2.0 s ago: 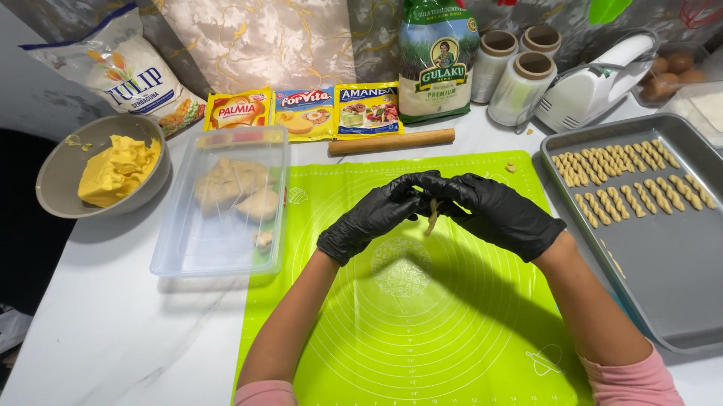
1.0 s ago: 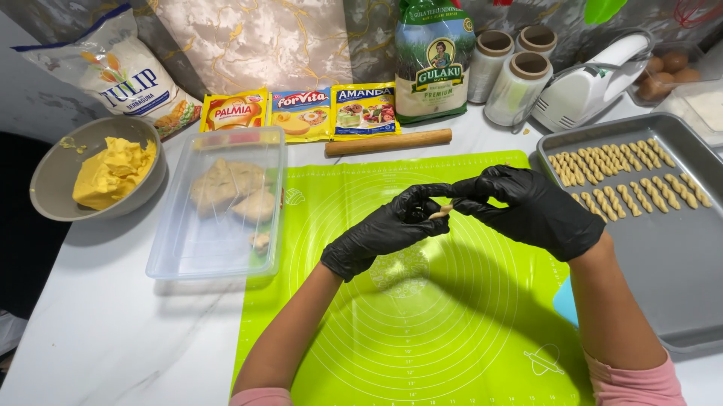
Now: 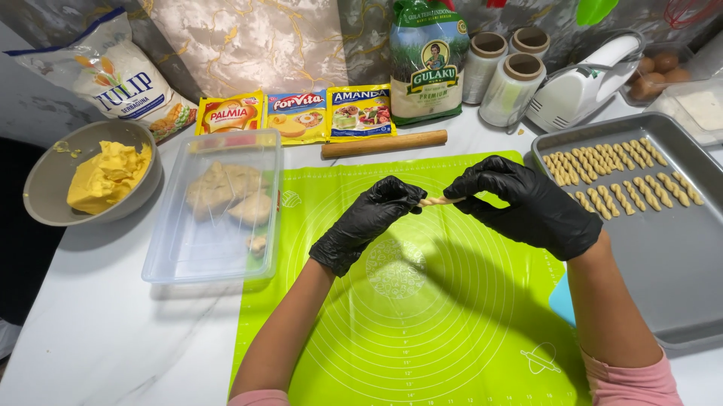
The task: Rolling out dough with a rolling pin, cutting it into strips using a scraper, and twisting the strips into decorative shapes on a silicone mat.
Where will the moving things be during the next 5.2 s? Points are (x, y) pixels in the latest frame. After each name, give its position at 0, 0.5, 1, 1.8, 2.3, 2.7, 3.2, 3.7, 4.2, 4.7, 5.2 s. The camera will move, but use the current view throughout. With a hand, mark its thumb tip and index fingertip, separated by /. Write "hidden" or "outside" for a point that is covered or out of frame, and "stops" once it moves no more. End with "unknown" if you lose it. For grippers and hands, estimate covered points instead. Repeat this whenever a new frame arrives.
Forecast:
twisted dough strip: (438, 202) (435, 208) (477, 207) (618, 228) (618, 237) (614, 224) (612, 243) (614, 250) (627, 248) (620, 250) (615, 247)
left hand: (416, 202)/(419, 195) (422, 206)/(425, 196) (432, 219)/(434, 203) (440, 216)/(445, 206) (438, 216)/(444, 207) (437, 215)/(443, 207) (438, 215)/(443, 208) (430, 220)/(438, 208) stops
right hand: (459, 203)/(448, 190) (454, 208)/(452, 200) (499, 205)/(487, 195) (636, 224)/(636, 203) (646, 238)/(641, 217) (636, 225)/(632, 205) (642, 259)/(639, 241) (642, 275)/(631, 263) (636, 236)/(650, 270) (633, 243)/(622, 239) (639, 270)/(615, 243)

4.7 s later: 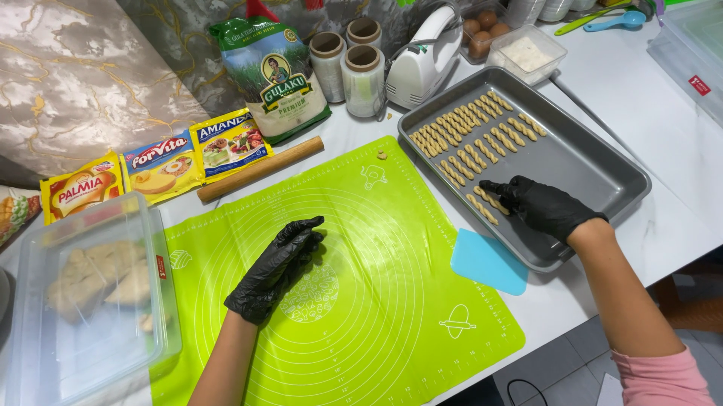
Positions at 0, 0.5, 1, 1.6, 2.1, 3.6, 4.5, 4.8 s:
clear plastic container lid: (90, 291) (90, 291) (90, 291) (90, 291) (90, 291) (57, 277) (110, 283) (110, 283)
lump of dough: (131, 285) (131, 285) (131, 285) (131, 285) (131, 285) (112, 280) (301, 228) (323, 217)
left hand: (307, 235)/(319, 218) (307, 234)/(318, 219) (307, 234)/(319, 219) (296, 264)/(309, 245) (124, 370)/(118, 355) (76, 343)/(70, 329) (219, 317)/(219, 301) (280, 260)/(282, 248)
right hand: (492, 194)/(489, 189) (507, 214)/(485, 195) (493, 190)/(492, 213) (497, 207)/(465, 184) (351, 236)/(324, 221) (140, 280)/(119, 262) (286, 207)/(280, 215) (307, 190)/(296, 196)

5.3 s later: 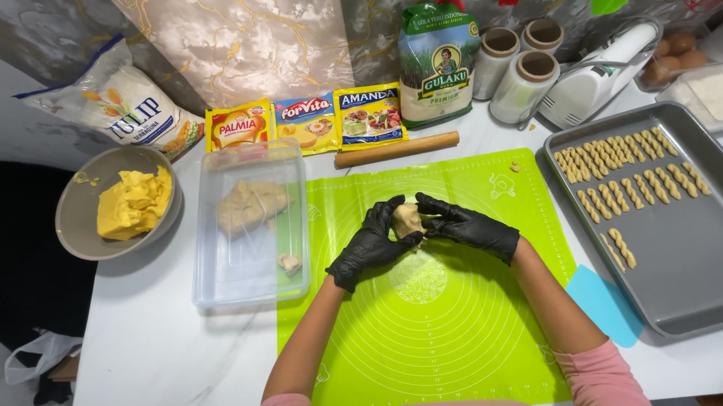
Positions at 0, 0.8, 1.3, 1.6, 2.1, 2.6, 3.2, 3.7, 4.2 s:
lump of dough: (408, 220) (443, 227) (430, 247) (427, 249) stops
blue plastic dough scraper: (604, 306) (583, 308) (582, 321) (578, 319) (581, 325) (577, 327) (572, 341) (578, 350) (562, 354)
left hand: (421, 237)/(401, 197) (450, 239)/(443, 198) (431, 262)/(419, 209) (425, 276)/(419, 231) (424, 282)/(418, 235) stops
right hand: (436, 229)/(420, 198) (585, 334)/(557, 250) (570, 349)/(542, 257) (563, 349)/(552, 258) (564, 352)/(572, 263) (566, 351)/(562, 264) (562, 370)/(559, 286) outside/(588, 324) outside/(591, 334)

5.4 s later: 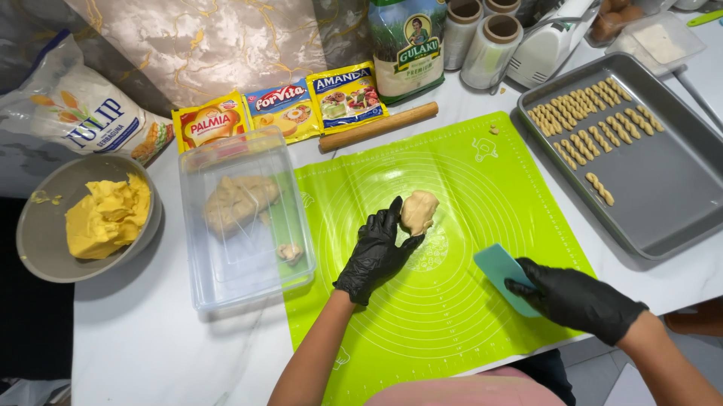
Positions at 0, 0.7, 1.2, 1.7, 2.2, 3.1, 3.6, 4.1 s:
lump of dough: (418, 212) (412, 216) (412, 215) (407, 215) stops
small piece of dough: hidden hidden hidden hidden (406, 191) (397, 192) (282, 288) (282, 288)
blue plastic dough scraper: (507, 280) (412, 200) (399, 193) (386, 184) (415, 149) (473, 196) stops
left hand: (419, 237)/(397, 197) (415, 235)/(400, 205) (415, 234)/(401, 206) (416, 238)/(406, 218) (427, 228)/(413, 224) (301, 278)/(298, 240) (287, 278)/(284, 235) (306, 280)/(300, 247)
right hand: (515, 291)/(515, 260) (420, 201)/(428, 201) (411, 208)/(415, 205) (397, 219)/(398, 186) (413, 139)/(414, 137) (411, 185)/(394, 171) (310, 249)/(293, 235) (403, 248)/(392, 205)

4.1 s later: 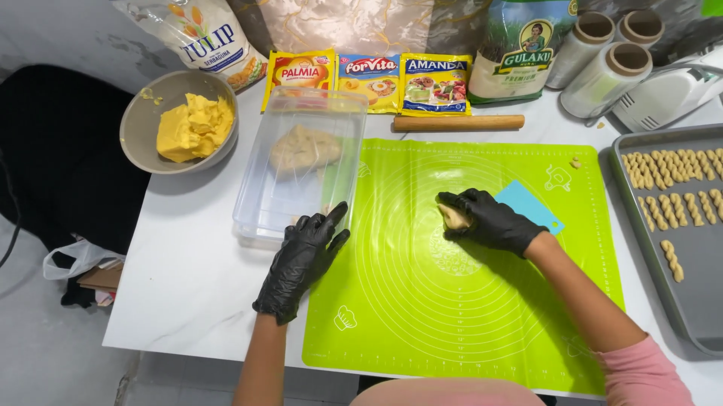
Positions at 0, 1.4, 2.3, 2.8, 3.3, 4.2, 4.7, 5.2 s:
lump of dough: (453, 215) (488, 198) (542, 199) (468, 238) (473, 248) (473, 248) (469, 251) (465, 253)
blue plastic dough scraper: (529, 208) (529, 208) (529, 208) (529, 208) (523, 215) (536, 223) stops
left hand: (344, 238)/(349, 206) (418, 218)/(429, 208) (419, 216)/(428, 208) (418, 218)/(429, 209) (453, 258)/(456, 230) (574, 247)/(583, 231) (538, 250)/(541, 240) (467, 269)/(485, 240)
right hand: (442, 241)/(445, 199) (482, 171)/(466, 180) (536, 156)/(532, 188) (474, 215)/(463, 192) (520, 235)/(506, 207) (638, 113)/(643, 69) (643, 105)/(591, 123) (471, 143)/(474, 127)

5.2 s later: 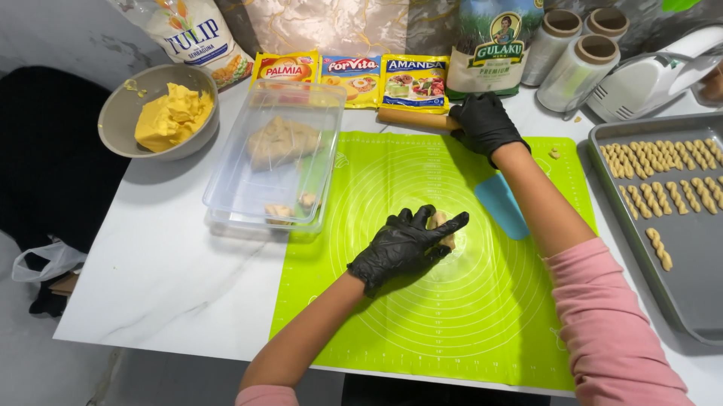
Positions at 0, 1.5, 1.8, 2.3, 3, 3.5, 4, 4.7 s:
wooden rolling pin: (441, 122) (443, 215) (436, 221) (438, 202) (440, 218) (438, 224) (432, 213) (428, 200)
left hand: (445, 249)/(463, 217) (423, 228)/(418, 189) (420, 238)/(419, 199) (415, 193)/(403, 165) (412, 205)/(401, 176) (411, 218)/(400, 184) (402, 187)/(392, 164) (400, 164)/(388, 145)
right hand: (453, 134)/(455, 118) (466, 228)/(458, 208) (471, 243)/(452, 210) (458, 188)/(443, 168) (471, 226)/(461, 213) (467, 239)/(460, 201) (469, 232)/(456, 194) (467, 211)/(454, 176)

